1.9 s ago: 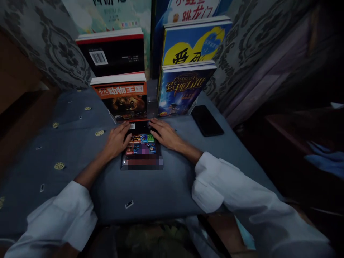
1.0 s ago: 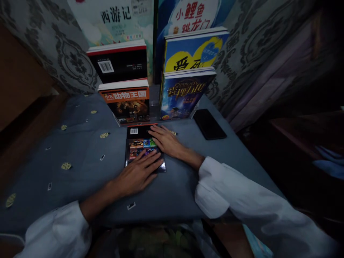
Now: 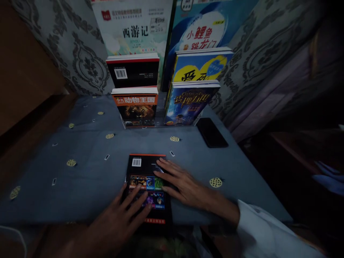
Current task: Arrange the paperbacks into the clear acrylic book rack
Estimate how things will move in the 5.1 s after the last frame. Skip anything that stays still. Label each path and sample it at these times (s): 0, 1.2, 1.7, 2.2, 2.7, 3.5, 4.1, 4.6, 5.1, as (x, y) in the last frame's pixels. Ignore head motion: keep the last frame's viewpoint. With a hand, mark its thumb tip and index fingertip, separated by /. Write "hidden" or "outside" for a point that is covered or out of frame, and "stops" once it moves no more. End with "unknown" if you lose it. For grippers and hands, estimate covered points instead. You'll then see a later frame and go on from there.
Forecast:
red and black paperback with Great Wall cover: (147, 186) (147, 156) (148, 156) (148, 156) (147, 156) (148, 156) (147, 156) (147, 154) (136, 135)
left hand: (129, 220)/(151, 208) (130, 149)/(130, 143) (132, 145)/(134, 134) (133, 145)/(132, 132) (139, 153)/(138, 137) (161, 193)/(166, 165) (136, 144)/(134, 134) (128, 127)/(136, 130) (99, 110)/(121, 102)
right hand: (164, 186)/(153, 173) (163, 159)/(169, 164) (138, 150)/(131, 142) (157, 142)/(153, 134) (158, 142)/(154, 134) (159, 144)/(155, 136) (155, 165)/(155, 149) (157, 161)/(165, 140) (143, 141)/(155, 114)

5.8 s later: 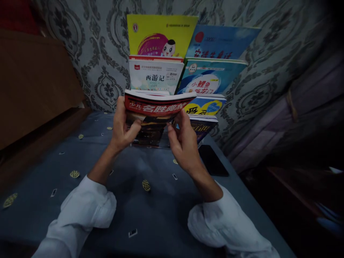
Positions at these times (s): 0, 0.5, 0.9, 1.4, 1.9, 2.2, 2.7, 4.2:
red and black paperback with Great Wall cover: (152, 120) (151, 123) (151, 123) (149, 124) (150, 126) (150, 129) stops
left hand: (144, 119)/(134, 93) (140, 116)/(134, 96) (141, 119)/(140, 106) (137, 121)/(138, 110) (138, 122)/(139, 115) (137, 126)/(139, 120) (134, 127)/(139, 119) (132, 117)/(135, 111)
right hand: (167, 126)/(178, 100) (166, 127)/(169, 110) (163, 129)/(166, 116) (162, 131)/(164, 117) (166, 129)/(166, 118) (165, 131)/(164, 122) (164, 130)/(164, 125) (164, 129)/(162, 130)

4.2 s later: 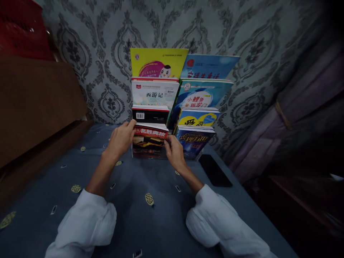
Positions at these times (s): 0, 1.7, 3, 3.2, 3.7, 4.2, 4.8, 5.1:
left hand: (134, 129)/(137, 124) (134, 131)/(135, 127) (133, 133)/(137, 127) (133, 133)/(137, 128) (141, 131)/(136, 117) (143, 129)/(135, 114) (141, 129)/(136, 114) (133, 127)/(134, 120)
right hand: (165, 141)/(162, 142) (160, 138)/(163, 124) unknown

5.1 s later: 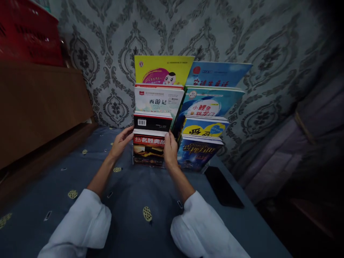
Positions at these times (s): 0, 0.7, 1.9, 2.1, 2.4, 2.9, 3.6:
left hand: (134, 134)/(136, 126) (135, 132)/(138, 127) (135, 135)/(135, 127) (136, 129)/(135, 120) (136, 127)/(137, 119) (122, 123)/(131, 126) (131, 129)/(132, 134)
right hand: (167, 132)/(164, 128) (170, 133)/(165, 128) (167, 134)/(166, 128) (166, 131)/(167, 125) (165, 132)/(164, 125) (171, 134)/(172, 129) (169, 139)/(167, 137)

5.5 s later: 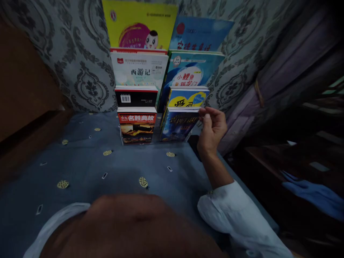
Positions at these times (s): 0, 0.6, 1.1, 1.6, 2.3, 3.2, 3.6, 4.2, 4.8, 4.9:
black smartphone: (194, 145) (198, 147) (198, 144) (206, 148) (165, 163) (161, 166) (161, 166) (157, 166) (160, 166) (160, 166)
right hand: (206, 114)/(206, 109) (199, 146)/(212, 141) (196, 151)/(205, 142) (205, 152)/(215, 145) unknown

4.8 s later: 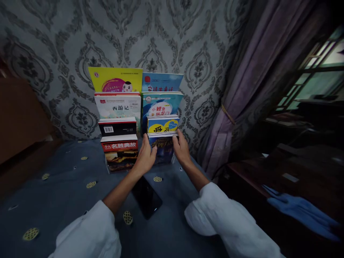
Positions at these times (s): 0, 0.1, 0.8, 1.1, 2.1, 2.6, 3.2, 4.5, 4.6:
left hand: (155, 147)/(147, 132) (156, 147)/(147, 132) (156, 140)/(149, 123) (158, 128)/(154, 114) (110, 126)/(112, 117) (108, 103)/(109, 90) (90, 112)/(89, 99) (106, 132)/(105, 122) (106, 131)/(103, 121)
right hand: (174, 135)/(175, 127) (173, 136)/(174, 128) (173, 130)/(176, 118) (164, 124)/(163, 115) (125, 128)/(122, 119) (125, 106)/(122, 92) (126, 117)/(124, 99) (131, 133)/(134, 124) (131, 132)/(134, 123)

